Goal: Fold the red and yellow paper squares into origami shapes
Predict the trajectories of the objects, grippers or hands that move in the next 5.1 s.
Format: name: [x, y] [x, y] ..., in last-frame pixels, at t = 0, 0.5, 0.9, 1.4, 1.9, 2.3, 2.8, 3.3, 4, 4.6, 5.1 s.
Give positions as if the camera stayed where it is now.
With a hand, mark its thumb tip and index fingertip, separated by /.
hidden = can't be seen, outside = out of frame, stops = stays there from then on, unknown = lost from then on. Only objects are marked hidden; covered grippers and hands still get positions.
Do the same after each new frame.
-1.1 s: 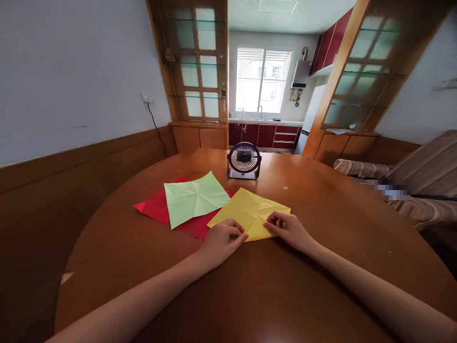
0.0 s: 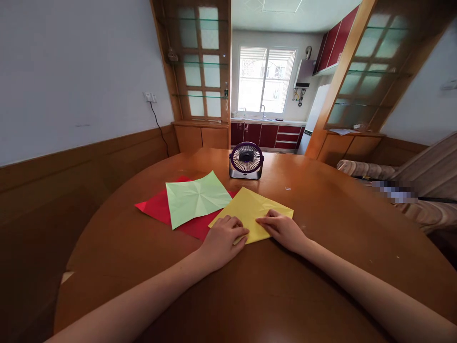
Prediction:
yellow paper square: [252, 213] [252, 214] [252, 215] [257, 225] [260, 228] [260, 228] [262, 224] [257, 200] [268, 193] [270, 211] [264, 213]
left hand: [246, 237]/[250, 236] [241, 235]/[250, 235] [245, 236]/[249, 237] [251, 249]/[248, 220] [248, 247]/[249, 218] [249, 251]/[250, 221] [246, 243]/[256, 243] [233, 209]/[232, 204] [241, 215]/[238, 205] [234, 214]/[240, 211] [237, 213]/[241, 217]
right hand: [261, 223]/[254, 223] [263, 223]/[255, 222] [265, 226]/[263, 229] [272, 224]/[262, 210] [275, 228]/[266, 210] [275, 227]/[266, 212] [282, 213]/[272, 212] [291, 211]/[285, 211] [294, 187]/[294, 192] [286, 188]/[283, 187] [284, 184]/[283, 187]

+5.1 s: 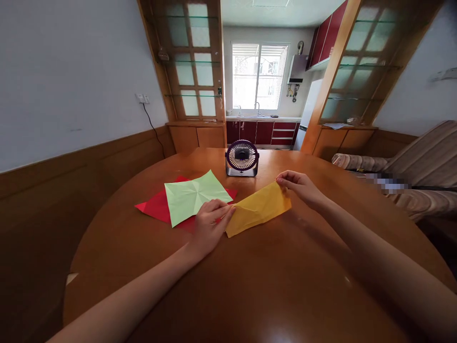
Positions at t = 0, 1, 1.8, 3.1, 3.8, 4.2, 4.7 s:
yellow paper square: [259, 208] [261, 204] [258, 219] [255, 211] stops
left hand: [234, 209]/[238, 213] [223, 209]/[232, 203] [241, 241]/[253, 238] [240, 240]/[247, 241] [246, 230]/[241, 236] [246, 231]/[240, 235] [245, 231]/[252, 228]
right hand: [277, 180]/[277, 183] [275, 185]/[273, 180] [269, 200]/[265, 196] [280, 235]/[274, 240] [268, 217]/[267, 213] [265, 217]/[260, 218] [268, 218]/[258, 217]

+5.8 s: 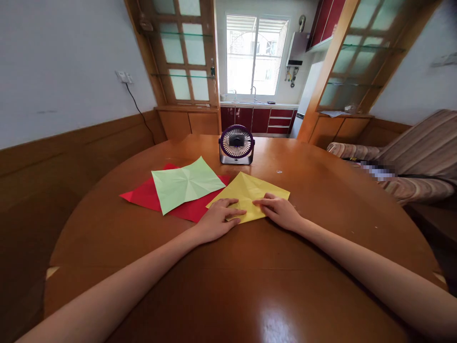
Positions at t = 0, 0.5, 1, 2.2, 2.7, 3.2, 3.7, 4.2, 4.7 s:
left hand: [240, 220]/[247, 213] [246, 210]/[250, 203] [248, 210]/[250, 194] [246, 218]/[247, 202] [244, 225]/[247, 203] [243, 224]/[247, 207] [244, 222]/[248, 207] stops

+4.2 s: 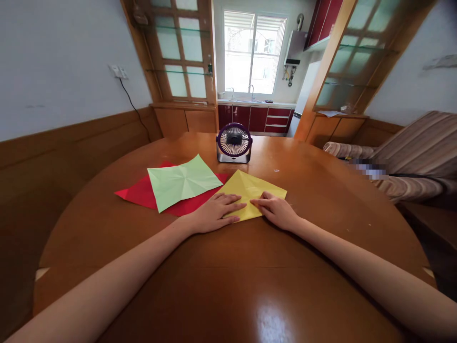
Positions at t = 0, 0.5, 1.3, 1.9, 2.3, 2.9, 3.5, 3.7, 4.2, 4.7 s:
left hand: [240, 219]/[247, 206] [240, 219]/[248, 206] [239, 218]/[247, 206] [241, 219]/[247, 206] [241, 222]/[247, 205] [237, 225]/[247, 212] [246, 216]/[248, 216] [248, 216]/[249, 215] [250, 217]/[249, 211] [247, 220]/[247, 216]
right hand: [259, 205]/[249, 203] [258, 206]/[249, 203] [259, 205]/[249, 202] [259, 206]/[248, 202] [259, 206]/[249, 203] [258, 206]/[249, 203] [258, 205]/[249, 203] [259, 205]/[252, 203] [262, 204]/[258, 202] [264, 223]/[251, 220]

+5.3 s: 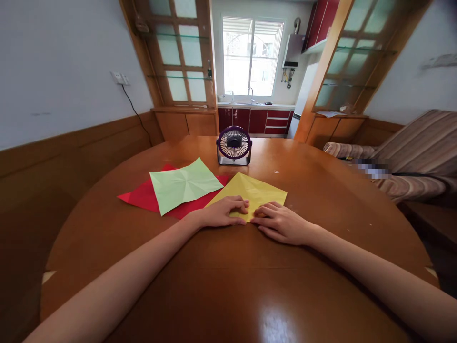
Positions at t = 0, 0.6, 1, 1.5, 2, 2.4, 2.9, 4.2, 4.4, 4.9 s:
left hand: [247, 225]/[248, 217] [247, 224]/[248, 217] [247, 224]/[247, 217] [256, 217]/[253, 212] [264, 216]/[264, 212] [264, 217]/[265, 212] [264, 216]/[266, 209] [262, 215]/[262, 216] [262, 215]/[263, 211] [261, 215]/[263, 209]
right hand: [262, 229]/[250, 224] [270, 226]/[262, 223] [284, 219]/[279, 221] [288, 209]/[284, 215] [285, 216]/[278, 215] [285, 216]/[279, 216] [277, 213]/[277, 215] [282, 229]/[272, 227] [282, 233]/[271, 230] [283, 234]/[267, 229]

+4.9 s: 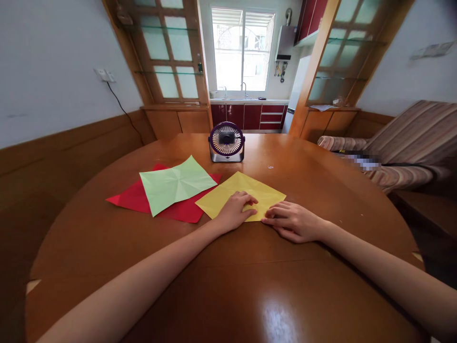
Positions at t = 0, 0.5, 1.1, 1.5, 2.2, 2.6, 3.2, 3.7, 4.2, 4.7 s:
left hand: [256, 211]/[257, 205] [252, 207]/[257, 209] [251, 208]/[254, 198] [241, 210]/[243, 207] [241, 213]/[243, 209] [242, 214]/[243, 209] [247, 217]/[243, 210] [241, 221]/[238, 204] [220, 223]/[222, 195] [243, 219]/[246, 216]
right hand: [277, 229]/[261, 225] [276, 228]/[260, 224] [271, 229]/[257, 226] [271, 229]/[256, 225] [262, 232]/[245, 223] [264, 233]/[254, 225] [278, 229]/[274, 228] [278, 226]/[272, 227] [278, 226]/[272, 227] [269, 209]/[261, 195]

